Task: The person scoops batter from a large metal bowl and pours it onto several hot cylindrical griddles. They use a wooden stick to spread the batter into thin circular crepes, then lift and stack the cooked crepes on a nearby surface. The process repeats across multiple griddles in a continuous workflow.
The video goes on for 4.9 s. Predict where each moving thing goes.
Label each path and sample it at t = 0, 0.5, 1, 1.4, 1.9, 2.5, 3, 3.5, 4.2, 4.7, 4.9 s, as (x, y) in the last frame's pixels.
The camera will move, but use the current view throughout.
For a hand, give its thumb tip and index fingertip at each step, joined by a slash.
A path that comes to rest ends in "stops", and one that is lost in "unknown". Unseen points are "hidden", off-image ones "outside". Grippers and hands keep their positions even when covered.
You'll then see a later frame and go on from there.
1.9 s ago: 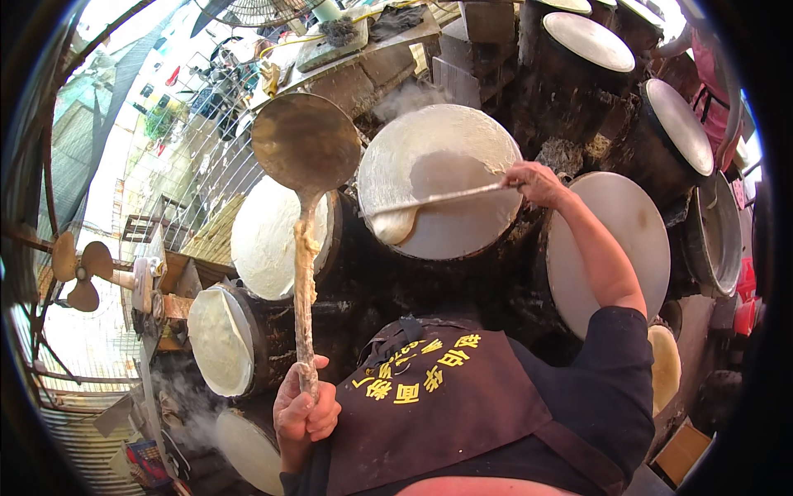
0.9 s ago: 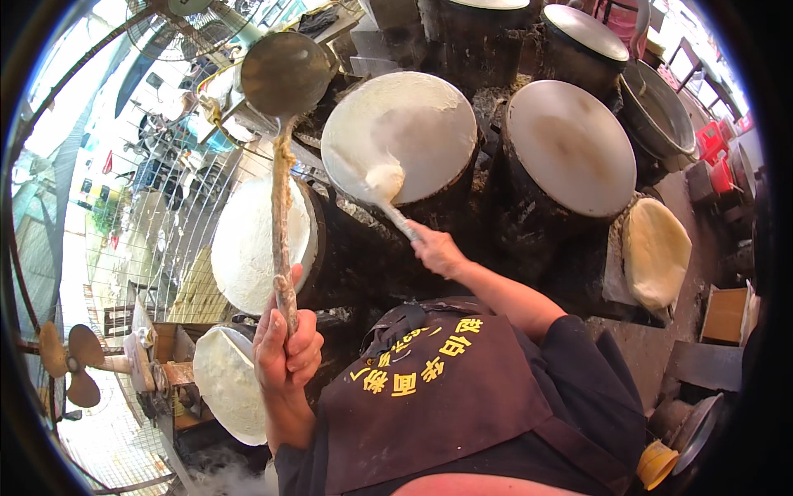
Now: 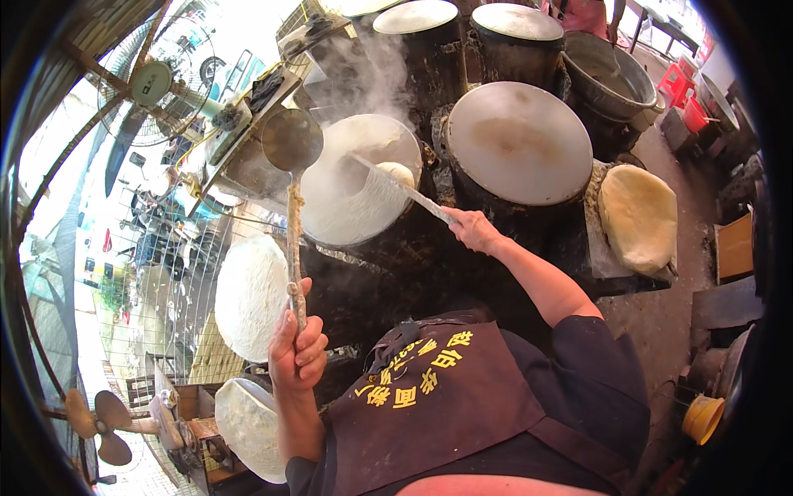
long-handled metal ladle: (295, 213) (288, 189) (310, 173) (308, 178) (315, 192) (306, 211) (313, 214) (307, 234) (316, 241) (335, 216) (346, 242)
flat wooden spreading stick: (404, 188) (394, 154) (384, 126) (396, 134) (370, 155) (395, 180) (380, 177) (365, 160) (404, 185) (401, 224) (381, 251)
left hand: (283, 314)/(303, 285) (275, 284)/(294, 260) (294, 267)/(313, 245) (293, 265)/(312, 246) (298, 291)/(320, 268) (297, 313)/(318, 286) (301, 318)/(324, 290) (306, 337)/(324, 308) (322, 314)/(331, 294) (363, 259)/(357, 249) (384, 251)/(385, 257)
right hand: (451, 228)/(443, 209) (439, 194)/(432, 175) (413, 164)/(409, 151) (425, 182)/(417, 159) (416, 184)/(403, 167) (443, 229)/(429, 206) (416, 212)/(403, 193) (400, 191)/(386, 181) (452, 209)/(430, 196) (438, 276)/(430, 251) (429, 291)/(416, 265)

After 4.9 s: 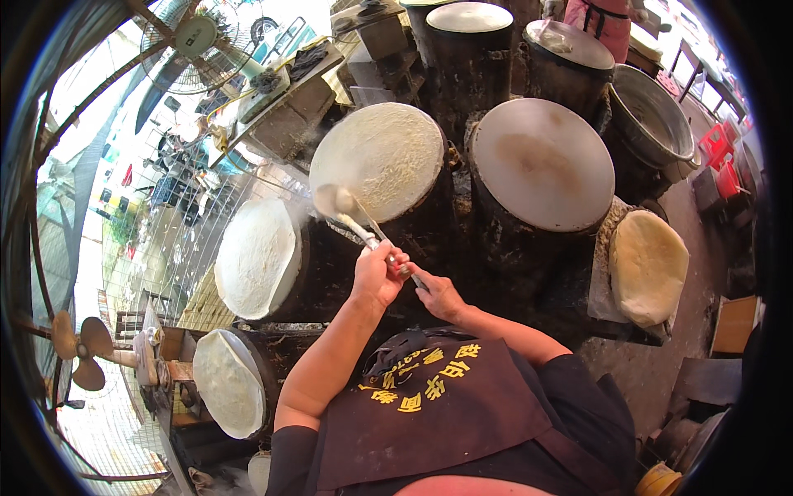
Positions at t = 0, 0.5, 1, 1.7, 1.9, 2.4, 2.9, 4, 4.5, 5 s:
long-handled metal ladle: (351, 223) (316, 275) (290, 350) (256, 398) (249, 388) (245, 375) (250, 433) (267, 465) (318, 407) (408, 329)
flat wooden spreading stick: (384, 239) (389, 223) (298, 243) (288, 264) (300, 274) (236, 326) (306, 483) outside (334, 478) (402, 430)
thin round crepe: (228, 383) (228, 383) (228, 383) (228, 383) (228, 383) (228, 383) (228, 383) (286, 396) (506, 325) (649, 253)
left hand: (385, 239)/(385, 246) (298, 347)/(315, 324) (294, 409)/(298, 390) (283, 451)/(278, 433) (276, 444)/(271, 429) (270, 425)/(269, 406) (293, 474)/(290, 460) outside (313, 473)/(341, 486) (371, 429)/(407, 446)
right hand: (421, 288)/(415, 261) (436, 263)/(419, 241) (356, 283)/(337, 258) (346, 290)/(324, 274) (369, 293)/(341, 284) (316, 327)/(286, 323) (257, 376)/(240, 379) (326, 387)/(327, 384) (507, 312)/(505, 306) (685, 285)/(684, 282)

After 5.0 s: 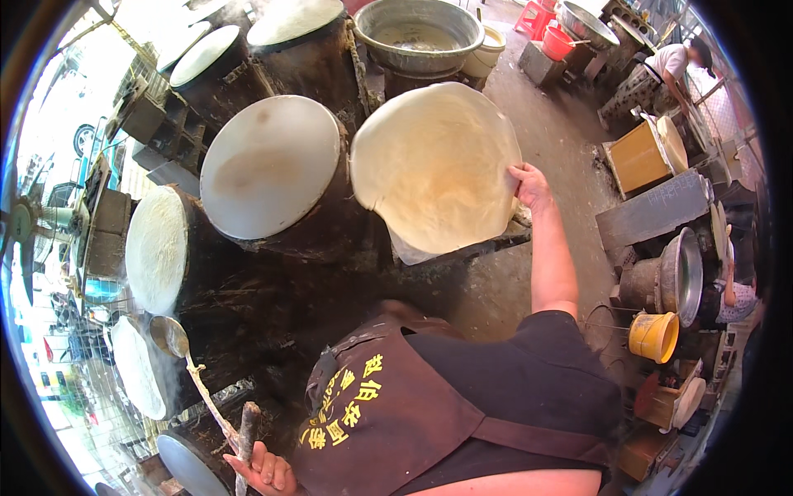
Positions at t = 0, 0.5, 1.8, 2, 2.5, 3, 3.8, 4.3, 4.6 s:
long-handled metal ladle: (198, 378) (193, 378) (222, 478) (216, 476) (219, 481) (216, 479) (215, 481) (221, 482) (219, 455)
flat wooden spreading stick: (245, 453) (257, 458) outside outside outside outside outside outside outside
thin round crepe: (436, 167) (460, 181) (433, 182) stops
thin round crepe: (139, 367) (139, 367) (139, 367) (139, 367) (139, 367) (139, 367) (128, 384) (184, 386) (283, 326)
left hand: (224, 459)/(254, 464) (238, 460)/(256, 454) outside outside outside outside outside outside outside
right hand: (507, 169)/(505, 167) (513, 188)/(520, 182) (283, 398)/(278, 401) (242, 392)/(235, 402) (163, 369)/(159, 376) (156, 356)/(143, 363) (101, 384)/(104, 385) (189, 384)/(190, 381) (270, 329)/(273, 327)

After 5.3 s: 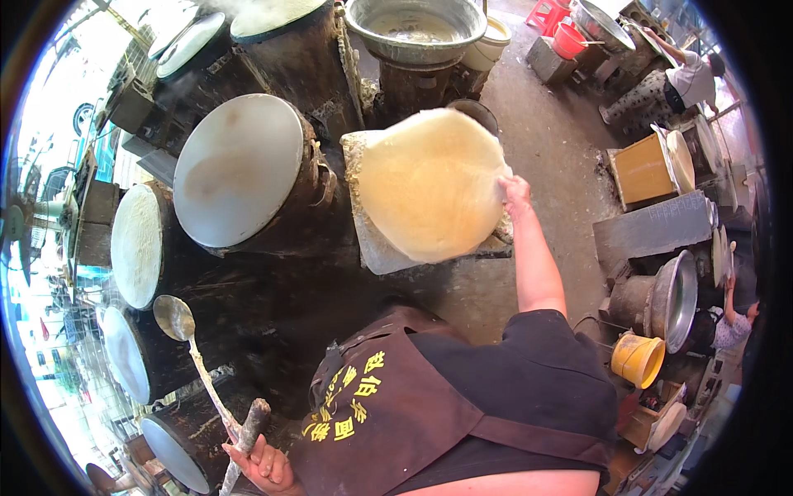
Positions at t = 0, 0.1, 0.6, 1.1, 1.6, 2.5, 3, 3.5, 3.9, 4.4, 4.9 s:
long-handled metal ladle: (201, 366) (204, 362) (225, 394) (294, 492) outside (396, 477) (421, 480) outside outside (235, 462) (202, 222)
flat wooden spreading stick: (243, 449) (247, 448) (288, 449) outside outside (359, 487) (362, 459) outside outside (249, 401) (279, 181)
left hand: (222, 448)/(253, 455) (224, 446)/(257, 454) (265, 466)/(293, 464) outside outside (444, 473)/(424, 479) (464, 475)/(457, 473) outside outside outside/(274, 482) (205, 288)/(218, 268)
right hand: (497, 175)/(498, 173) (495, 183)/(497, 181) (470, 169)/(477, 160) (377, 376)/(368, 373) (372, 493)/outside (376, 462)/(363, 465) (369, 425)/(357, 431) (374, 463)/(368, 472) (336, 478)/(320, 492) (328, 381)/(299, 383) (366, 251)/(347, 223)

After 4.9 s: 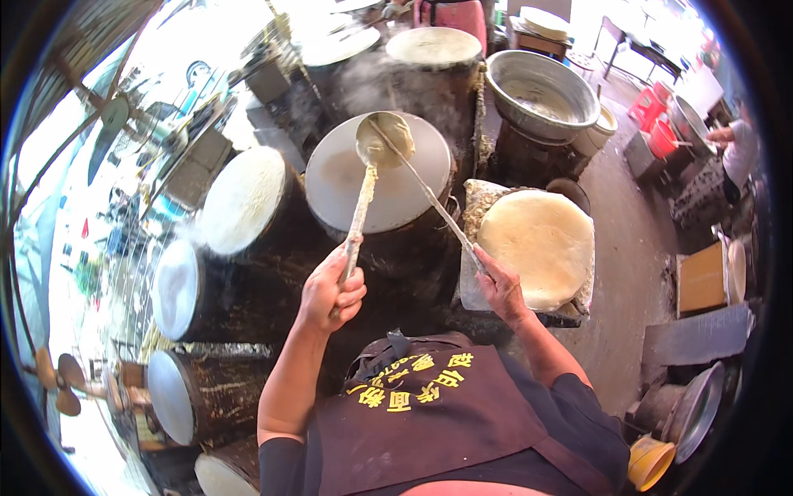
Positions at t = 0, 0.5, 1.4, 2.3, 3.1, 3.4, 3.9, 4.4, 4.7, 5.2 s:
long-handled metal ladle: (365, 196) (379, 130) (199, 190) (188, 203) (187, 210) (189, 215) (178, 231) (169, 242) (172, 248) (175, 251)
flat wooden spreading stick: (429, 193) (435, 184) (434, 174) (398, 141) (396, 129) (394, 128) (395, 124) (370, 129) (369, 148) (355, 154)
left hand: (344, 253)/(361, 242) (344, 183)/(343, 157) (194, 273)/(210, 251) (193, 305)/(205, 280) (213, 329)/(225, 292) (212, 335)/(223, 298) (206, 344)/(217, 309) (205, 349)/(212, 312) (209, 355)/(216, 320) (211, 352)/(217, 317)
right hand: (481, 277)/(477, 248) (451, 266)/(457, 236) (425, 228)/(436, 204) (407, 190)/(404, 170) (413, 173)/(407, 157) (416, 171)/(406, 153) (422, 163)/(412, 145) (411, 163)/(397, 151) (413, 162)/(400, 155) (417, 158)/(404, 155)

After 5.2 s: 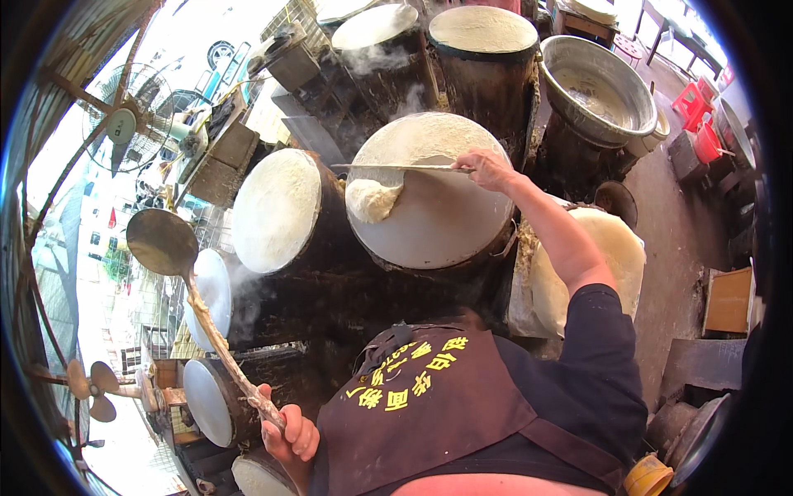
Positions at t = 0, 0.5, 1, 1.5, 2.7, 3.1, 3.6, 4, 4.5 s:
long-handled metal ladle: (204, 316) (220, 317) (242, 298) (223, 274) (281, 275) (295, 259) (314, 247) (323, 259) (351, 256)
flat wooden spreading stick: (403, 166) (408, 196) (454, 219) (360, 231) (466, 233) (471, 220) (468, 161) (500, 217) (479, 184)
left hand: (261, 423)/(261, 381) (269, 425)/(272, 386) (269, 405)/(279, 367) (231, 373)/(245, 339) (260, 375)/(282, 343) (270, 371)/(293, 338) (281, 366)/(308, 333) (291, 370)/(315, 339) (310, 368)/(337, 335)
right hand: (475, 174)/(459, 170) (488, 181)/(473, 182) (542, 223)/(529, 219) (386, 290)/(387, 265) (494, 295)/(497, 271) (511, 277)/(507, 257) (515, 211)/(508, 195) (500, 274)/(510, 245) (489, 236)/(491, 210)

